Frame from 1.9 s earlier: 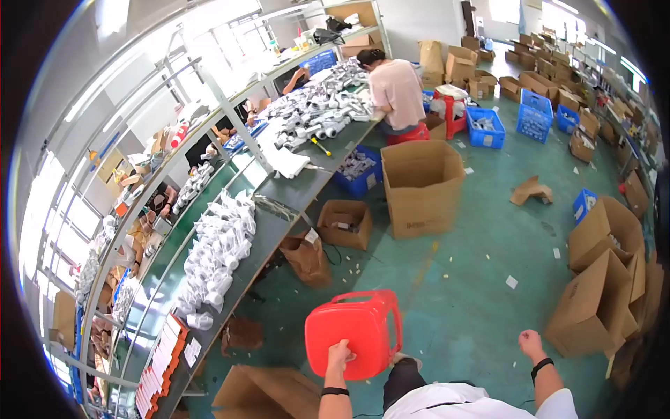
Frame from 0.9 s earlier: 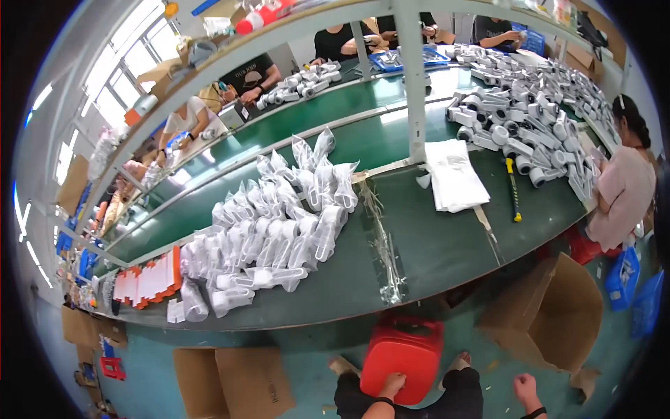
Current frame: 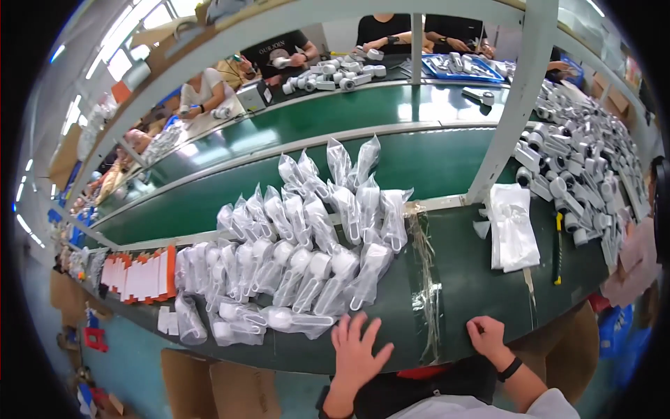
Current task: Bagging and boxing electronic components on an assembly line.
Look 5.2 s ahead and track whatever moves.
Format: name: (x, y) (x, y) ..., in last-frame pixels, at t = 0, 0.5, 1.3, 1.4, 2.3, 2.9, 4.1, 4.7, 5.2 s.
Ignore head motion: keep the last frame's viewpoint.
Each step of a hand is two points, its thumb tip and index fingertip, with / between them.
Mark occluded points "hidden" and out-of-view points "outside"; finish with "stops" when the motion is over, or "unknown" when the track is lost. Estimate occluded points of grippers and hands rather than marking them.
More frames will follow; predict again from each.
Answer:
bunch of bagged white devices: (244, 218) (244, 218) (244, 218) (244, 218) (251, 215) (243, 214) (229, 202) stops
bunch of bagged white devices: (298, 220) (298, 220) (298, 220) (298, 220) (298, 220) (298, 220) (274, 208) (273, 206) (269, 191)
left hand: (389, 345)/(378, 322) (348, 291)/(336, 284) (368, 209)/(351, 189) (345, 192)/(331, 178) (272, 198)/(255, 190) (266, 223)/(240, 208) (287, 234)/(264, 223) (286, 224)/(262, 212) (294, 230)/(279, 203)
right hand: (470, 322)/(473, 323) (472, 324)/(474, 325) (470, 322)/(472, 321) (467, 324)/(469, 324) (476, 322)/(478, 321) (461, 322)/(463, 316) (288, 238)/(291, 214) (286, 239)/(287, 216) (312, 209)/(316, 191)

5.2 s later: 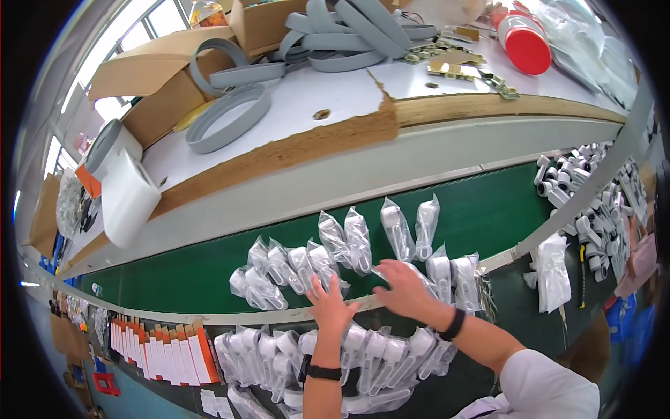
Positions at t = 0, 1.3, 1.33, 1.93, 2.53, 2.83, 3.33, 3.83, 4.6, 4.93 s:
bunch of bagged white devices: (427, 277) (437, 231) (444, 225) (415, 227) stops
left hand: (349, 304)/(327, 278) (379, 298)/(357, 285) (381, 299)/(359, 285) (384, 383)/(373, 373) outside outside outside outside/(448, 412) (455, 414)/(451, 416) (451, 416)/(447, 418)
right hand: (378, 291)/(379, 270) (447, 255)/(445, 248) (452, 247)/(454, 240) (411, 255)/(417, 231) (496, 305)/(496, 295) (504, 381)/(500, 376) (501, 378)/(502, 374) (506, 366)/(506, 363) stops

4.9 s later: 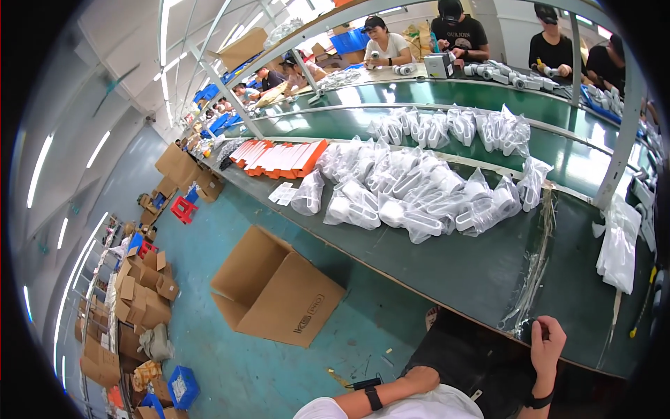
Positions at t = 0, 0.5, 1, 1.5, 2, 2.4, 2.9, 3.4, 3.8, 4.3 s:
orange snack packet: hidden hidden hidden hidden hidden hidden (465, 342) (493, 338) (542, 321) (539, 338)
orange snack packet: hidden hidden hidden hidden hidden hidden (452, 335) (476, 330) (478, 306) (473, 139)
left hand: (434, 378)/(428, 379) (427, 379)/(423, 380) (422, 377)/(419, 377) (418, 373)/(416, 376) (420, 383)/(424, 378) (418, 383)/(429, 382) (447, 347)/(454, 331) (461, 339)/(469, 323) (452, 310)/(458, 299) (445, 162)/(446, 161)
right hand: (538, 323)/(540, 321) (535, 323)/(538, 321) (532, 325)/(537, 322) (530, 324)/(534, 321) (533, 324)/(537, 321) (535, 325)/(539, 322) (477, 353)/(492, 323) (491, 343)/(497, 331) (545, 322)/(552, 314) (545, 336)/(551, 330)

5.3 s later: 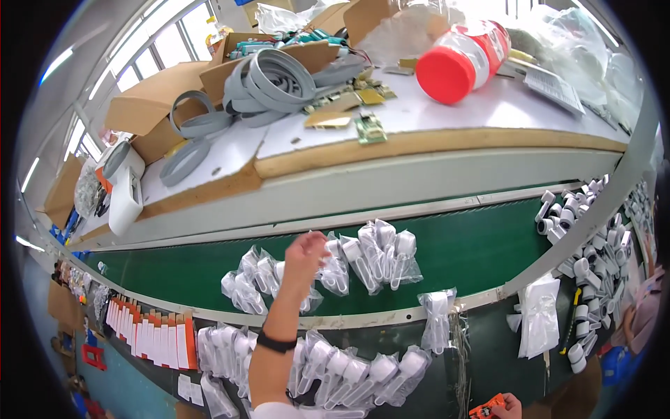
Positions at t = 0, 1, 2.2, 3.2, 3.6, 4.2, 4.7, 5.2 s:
orange snack packet: (487, 409) (469, 378) (468, 403) outside outside outside outside outside
left hand: (321, 244)/(322, 240) (463, 385)/(465, 380) (468, 406)/(472, 398) outside outside outside outside outside
right hand: (494, 403)/(494, 404) (474, 380)/(470, 376) (482, 392)/(473, 393) outside outside outside outside outside

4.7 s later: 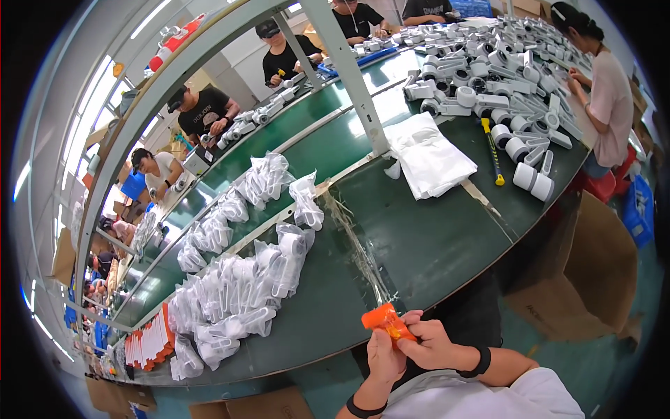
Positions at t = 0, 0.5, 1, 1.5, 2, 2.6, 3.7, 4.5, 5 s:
orange snack packet: (388, 324) (398, 326) (410, 344) hidden hidden hidden hidden hidden hidden
left hand: (374, 330)/(400, 316) (396, 335)/(411, 317) (406, 350)/(414, 340) outside outside outside outside/(450, 418) outside outside
right hand: (398, 342)/(402, 340) (404, 342)/(406, 339) (412, 335)/(410, 329) (447, 418)/(440, 414) (467, 417)/(456, 415) (516, 408)/(507, 407) outside outside outside

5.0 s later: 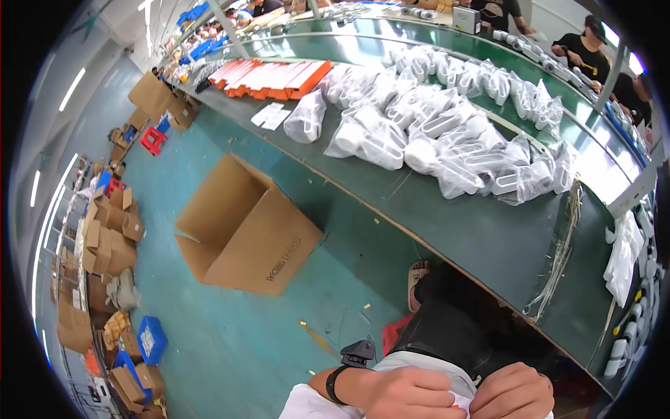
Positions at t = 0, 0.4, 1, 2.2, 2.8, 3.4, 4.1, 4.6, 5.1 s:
orange snack packet: hidden (394, 392) hidden hidden (388, 320) (356, 330) (355, 346) (353, 337) hidden
left hand: outside outside/(403, 416) (400, 413)/(417, 411) (448, 401)/(463, 397) (378, 322)/(382, 318) (350, 334)/(348, 335) (361, 346)/(357, 350) (358, 337)/(358, 341) (376, 290)/(381, 285)
right hand: outside outside outside/(425, 416) (489, 402)/(483, 395) (525, 311)/(529, 302) (529, 298)/(529, 295) (547, 288)/(545, 288) (543, 292)/(542, 291) (512, 284)/(509, 286)

